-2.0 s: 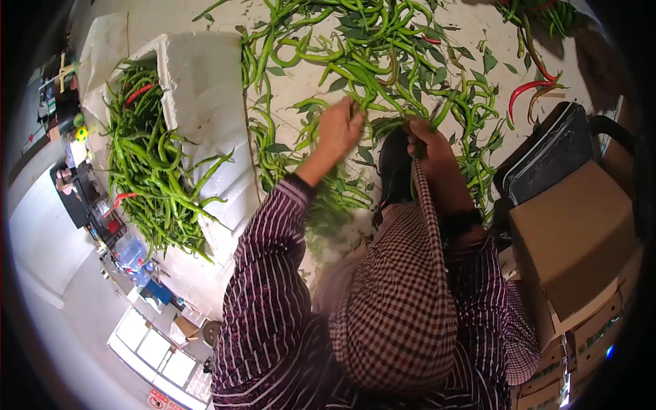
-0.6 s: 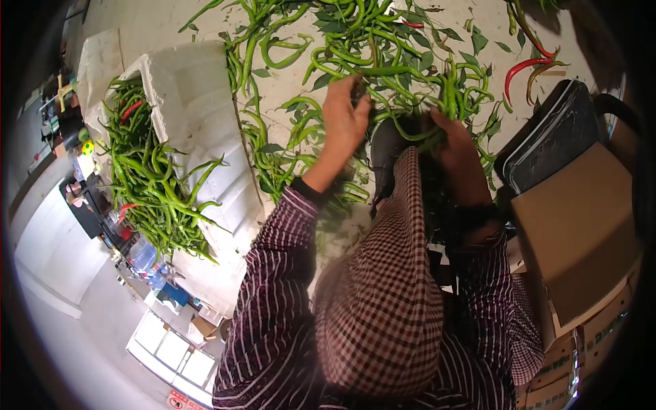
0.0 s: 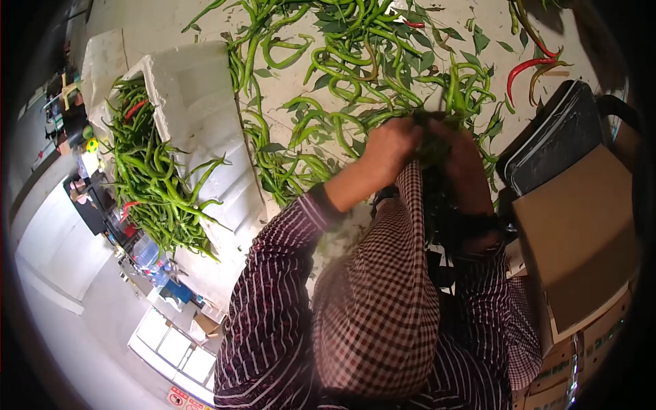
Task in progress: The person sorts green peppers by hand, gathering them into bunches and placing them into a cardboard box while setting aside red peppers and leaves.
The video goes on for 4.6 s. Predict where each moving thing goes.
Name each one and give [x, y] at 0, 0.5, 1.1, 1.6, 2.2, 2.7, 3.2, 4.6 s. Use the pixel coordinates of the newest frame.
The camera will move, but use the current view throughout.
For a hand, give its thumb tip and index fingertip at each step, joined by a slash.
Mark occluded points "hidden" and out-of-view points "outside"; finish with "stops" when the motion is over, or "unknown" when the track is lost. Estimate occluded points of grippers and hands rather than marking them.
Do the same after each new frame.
bunch of green peppers: [433, 138] [442, 140] [440, 138] [461, 154] [458, 166] [463, 144] [499, 149] [508, 163]
left hand: [407, 140]/[411, 130] [350, 92]/[345, 78] [412, 156]/[416, 152] [365, 104]/[372, 88] [356, 106]/[351, 98] [458, 158]/[469, 136] [394, 43]/[394, 14] [438, 45]/[433, 44]
right hand: [441, 116]/[433, 112] [445, 123]/[439, 122] [434, 155]/[426, 139] [470, 145]/[462, 136] [449, 158]/[452, 149] [477, 138]/[464, 129] [509, 134]/[501, 127] [502, 163]/[503, 150]

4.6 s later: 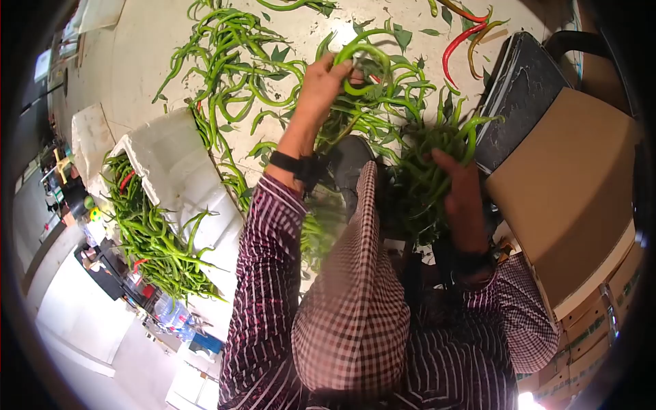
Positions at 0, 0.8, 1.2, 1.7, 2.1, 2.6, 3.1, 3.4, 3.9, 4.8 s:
bunch of green peppers: [447, 149] [484, 252] [488, 290] [488, 296] [486, 314] [480, 301] [479, 298] [478, 296] [478, 308] [402, 368]
pair of curled green peppers: [363, 61] [453, 229] hidden hidden hidden hidden hidden hidden hidden hidden
left hand: [347, 62]/[347, 62] [323, 274]/[419, 203] unknown
right hand: [438, 151]/[439, 137] [482, 271]/[481, 231] [479, 306]/[483, 280] [491, 301]/[495, 276] [490, 308]/[491, 283] [492, 309]/[487, 286] [482, 310]/[476, 289] [488, 303]/[483, 280] [509, 309]/[508, 287] [471, 294]/[472, 277]

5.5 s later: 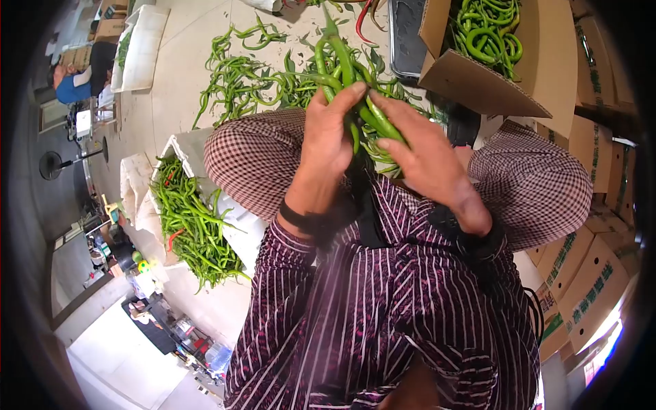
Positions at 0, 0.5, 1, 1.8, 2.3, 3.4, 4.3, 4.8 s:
bunch of green peppers: [351, 90] [361, 77] [365, 85] [373, 67] outside [480, 24] hidden hidden
left hand: [359, 86]/[356, 77] [373, 81]/[373, 67] [368, 80]/[369, 66] [419, 95]/[404, 86] unknown
right hand: [390, 137]/[382, 90] [416, 107]/[405, 91] [432, 103]/[410, 95] [418, 120]/[418, 97] [468, 111]/[458, 103] [404, 88]/[397, 87] [328, 78]/[330, 74] [354, 90]/[356, 88]

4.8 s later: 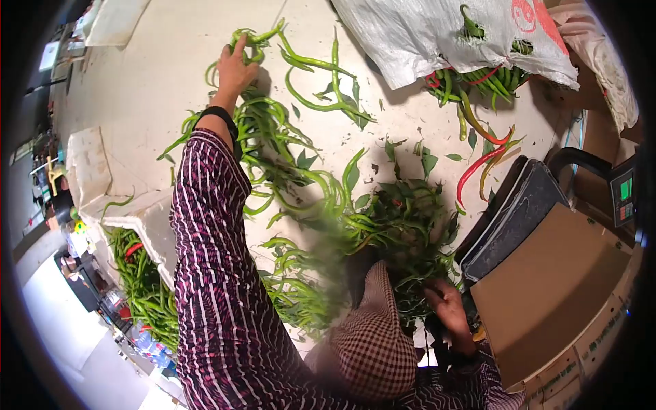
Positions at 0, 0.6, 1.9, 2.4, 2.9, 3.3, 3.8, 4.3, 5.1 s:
tangled pile of green peppers: [261, 123] [280, 173] [288, 201] stops
bunch of long green peppers: hidden hidden [413, 179] [416, 175] [470, 226] [407, 266] [419, 278] [435, 254] [426, 241]
left hand: [254, 63]/[246, 35] [248, 147]/[250, 135] [392, 216]/[391, 213] [355, 214]/[359, 203] [376, 227]/[370, 218] [396, 259]/[393, 248] [344, 170]/[332, 164] [373, 207]/[373, 192] [407, 212]/[407, 199]
right hand: [428, 295]/[428, 284] [397, 184]/[402, 156] [429, 233]/[423, 230] [397, 177]/[414, 181] [468, 209]/[460, 203] [410, 247]/[404, 244] [419, 250]/[418, 247] [429, 233]/[426, 229] [411, 235]/[407, 222]

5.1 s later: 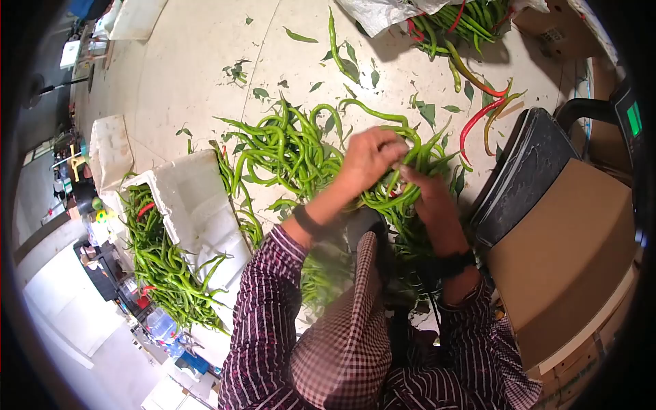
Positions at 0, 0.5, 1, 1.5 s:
bunch of long green peppers: [415, 169] [448, 160] [464, 163] [468, 177]
wavy green pepper: [377, 113] [377, 113] [377, 113] [405, 126]
left hand: [397, 146]/[396, 135] [335, 71]/[329, 75] [385, 223]/[388, 221] [386, 148]/[385, 134]
right hand: [405, 175]/[400, 163] [441, 167]/[437, 158] [459, 162]/[455, 156] [457, 176]/[448, 163]

